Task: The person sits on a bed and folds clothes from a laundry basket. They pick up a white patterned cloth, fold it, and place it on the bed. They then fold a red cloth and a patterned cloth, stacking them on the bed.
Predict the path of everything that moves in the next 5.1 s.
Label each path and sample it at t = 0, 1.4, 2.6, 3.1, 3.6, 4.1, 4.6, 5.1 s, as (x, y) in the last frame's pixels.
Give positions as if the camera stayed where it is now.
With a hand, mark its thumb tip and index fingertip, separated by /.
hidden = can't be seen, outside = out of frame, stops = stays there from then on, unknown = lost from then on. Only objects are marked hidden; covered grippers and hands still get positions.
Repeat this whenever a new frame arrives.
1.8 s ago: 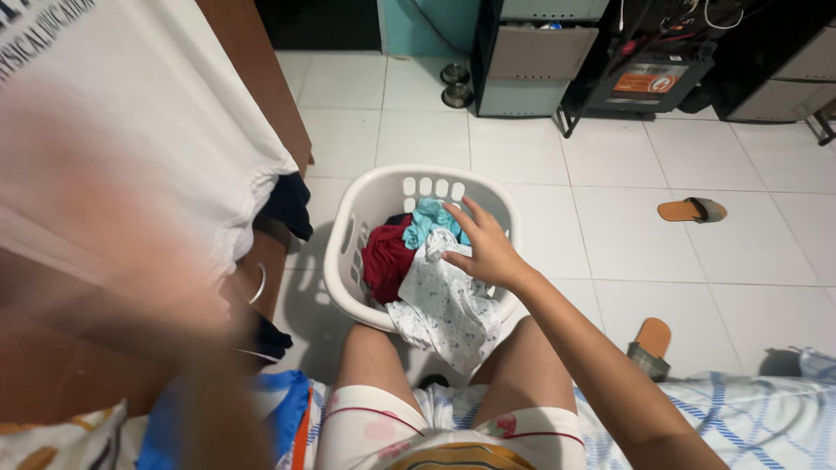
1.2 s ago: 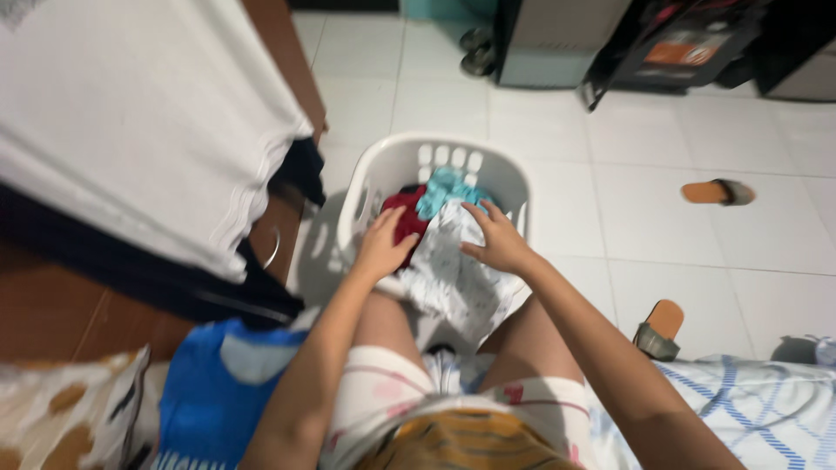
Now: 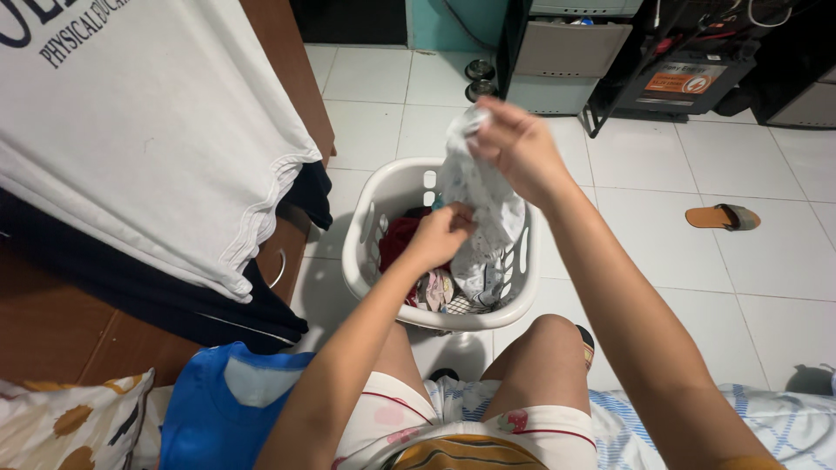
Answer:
white patterned cloth: (481, 202) (452, 200) (433, 267) (432, 255) (451, 219) (455, 226) (437, 277) (372, 220)
left hand: (477, 231)/(470, 210) (465, 174)/(466, 159) (432, 151)/(456, 166) (417, 128)/(442, 137) (486, 200)/(447, 119) (404, 174)/(406, 152) (359, 262)/(374, 257) (272, 175)/(272, 145)
right hand: (481, 128)/(478, 101) (465, 158)/(465, 118) (441, 265)/(463, 222) (429, 301)/(453, 299) (513, 94)/(476, 107) (479, 220)/(486, 204) (512, 267)/(502, 256) (507, 182)/(492, 177)

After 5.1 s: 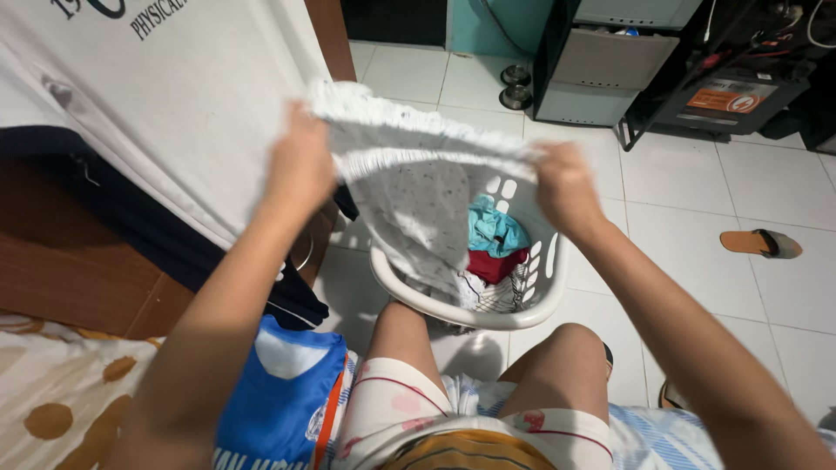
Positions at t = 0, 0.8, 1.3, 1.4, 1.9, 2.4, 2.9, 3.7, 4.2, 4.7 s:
white patterned cloth: (415, 196) (438, 240) (468, 217) (488, 220) (460, 228) (481, 255) (473, 191) (515, 184) (528, 173) (555, 175)
left hand: (315, 151)/(318, 122) (453, 215)/(448, 193) (384, 210)/(399, 188) (397, 237)/(429, 223) (382, 195)/(374, 189) (388, 250)/(394, 237) (384, 126)/(372, 114) (468, 233)/(460, 238) (433, 120)/(451, 121) (450, 107)/(442, 103)
right hand: (543, 176)/(528, 170) (474, 174)/(475, 156) (567, 158)/(562, 128) (564, 169)/(556, 144) (563, 197)/(567, 188) (596, 200)/(576, 203) (619, 147)/(635, 130) (581, 85)/(574, 87) (741, 59)/(754, 40) (703, 103)/(709, 99)

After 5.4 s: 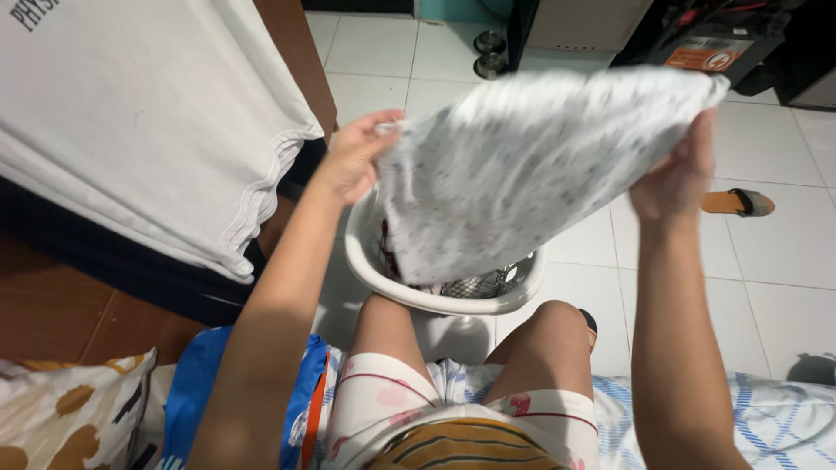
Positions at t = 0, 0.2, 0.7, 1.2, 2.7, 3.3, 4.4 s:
white patterned cloth: (516, 170) (486, 199) (449, 258) (451, 218) (400, 328) (407, 329) (398, 325)
left hand: (397, 134)/(405, 122) (413, 173)/(408, 163) (381, 171)/(419, 184) (415, 206)/(424, 192) (380, 332)/(369, 309) (405, 308)/(384, 309) (386, 258)/(392, 254)
right hand: (654, 125)/(643, 108) (555, 164)/(562, 144) (506, 214)/(492, 205) (507, 138)/(470, 163) (428, 307)/(432, 289) (447, 272)/(446, 278) (458, 289)/(466, 275)

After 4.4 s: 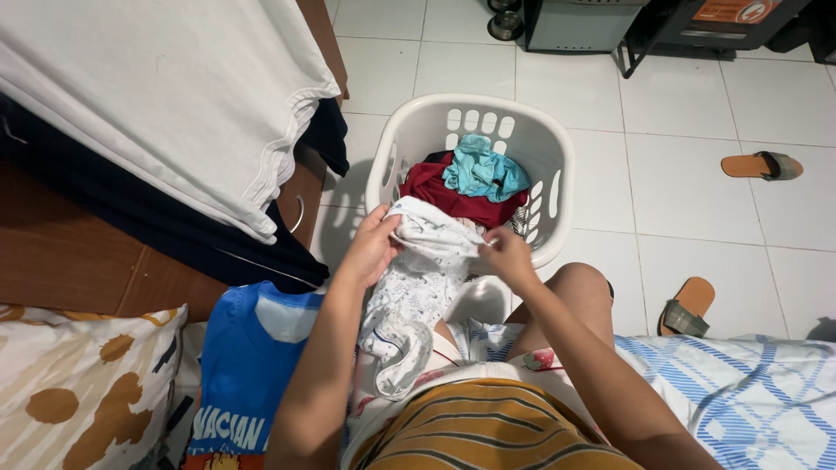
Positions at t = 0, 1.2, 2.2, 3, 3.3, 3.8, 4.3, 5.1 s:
white patterned cloth: (415, 285) (429, 288) (416, 298) (421, 284) (422, 285) (421, 272) (451, 257) (497, 229)
left hand: (403, 218)/(409, 214) (434, 256)/(426, 245) (428, 265)/(405, 222) (383, 331)/(407, 316) (375, 305)/(380, 297) (377, 282)/(384, 275) (404, 294)/(430, 266) (449, 236)/(474, 229)
right hand: (475, 250)/(483, 237) (463, 228)/(452, 221) (463, 254)/(454, 236) (448, 321)/(445, 305) (458, 332)/(448, 322) (439, 332)/(420, 327) (518, 251)/(516, 244) (567, 198)/(563, 193)

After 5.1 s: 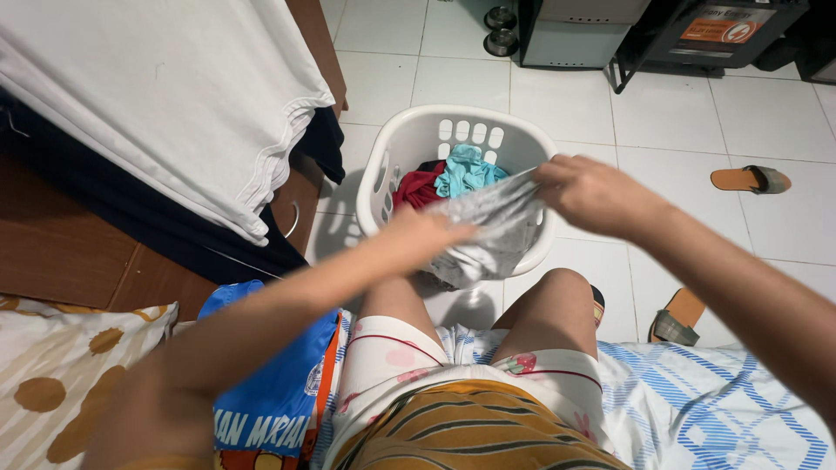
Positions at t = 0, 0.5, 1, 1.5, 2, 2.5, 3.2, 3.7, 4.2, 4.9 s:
white patterned cloth: (486, 232) (494, 176) (500, 206) (491, 140) (498, 195) (498, 154) (500, 164) (474, 151) (478, 122) (473, 136)
left hand: (440, 238)/(465, 232) (460, 193)/(462, 141) (459, 245)/(465, 213) (459, 84)/(429, 81) (447, 223)/(455, 234) (430, 100)/(447, 105) (433, 130)/(438, 119) (415, 66)/(420, 69) (406, 60)/(405, 70) (404, 57)/(404, 53)
right hand: (554, 202)/(550, 197) (563, 112)/(571, 106) (538, 164)/(545, 156) (555, 143)/(537, 74) (532, 212)/(513, 203) (591, 111)/(554, 111) (612, 82)/(573, 90) (554, 110)/(544, 100) (538, 112)/(535, 95) (551, 104)/(553, 97)

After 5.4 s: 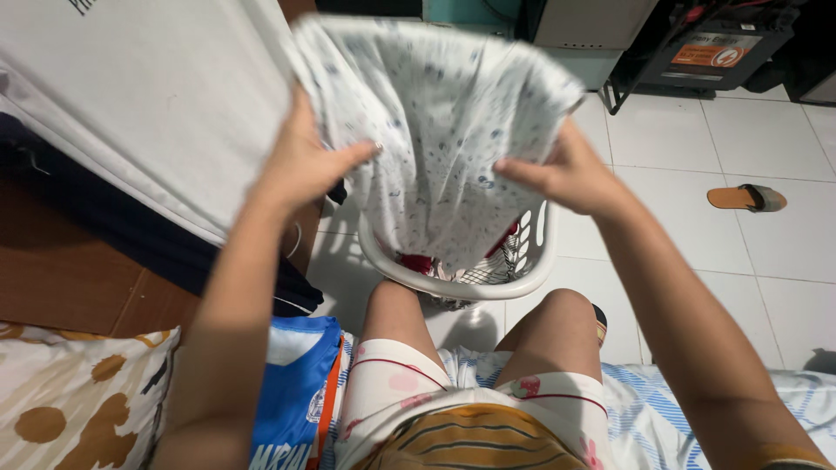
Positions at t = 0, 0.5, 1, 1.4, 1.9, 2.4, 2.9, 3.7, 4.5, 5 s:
white patterned cloth: (438, 137) (433, 219) (431, 295) (430, 308) (434, 280) (338, 294) (297, 365) (265, 405) stops
red cloth: (417, 262) (417, 262) (417, 262) (417, 262) (417, 262) (417, 262) (417, 262) (417, 262) (417, 262) (463, 130)
left hand: (375, 142)/(325, 54) (398, 122)/(382, 62) (368, 294)/(360, 253) (388, 290)/(365, 277) (411, 257)/(421, 249) (241, 357)/(236, 334) (315, 351)/(249, 333) (427, 256)/(405, 220) (445, 250)/(417, 212) (487, 233)/(457, 182)
right hand: (498, 164)/(499, 113) (499, 149)/(498, 117) (492, 311)/(478, 286) (493, 321)/(478, 308) (449, 246)/(453, 242) (308, 242)/(304, 238) (244, 311)/(243, 293) (472, 276)/(479, 248) (461, 242)/(460, 242) (528, 119)/(513, 112)

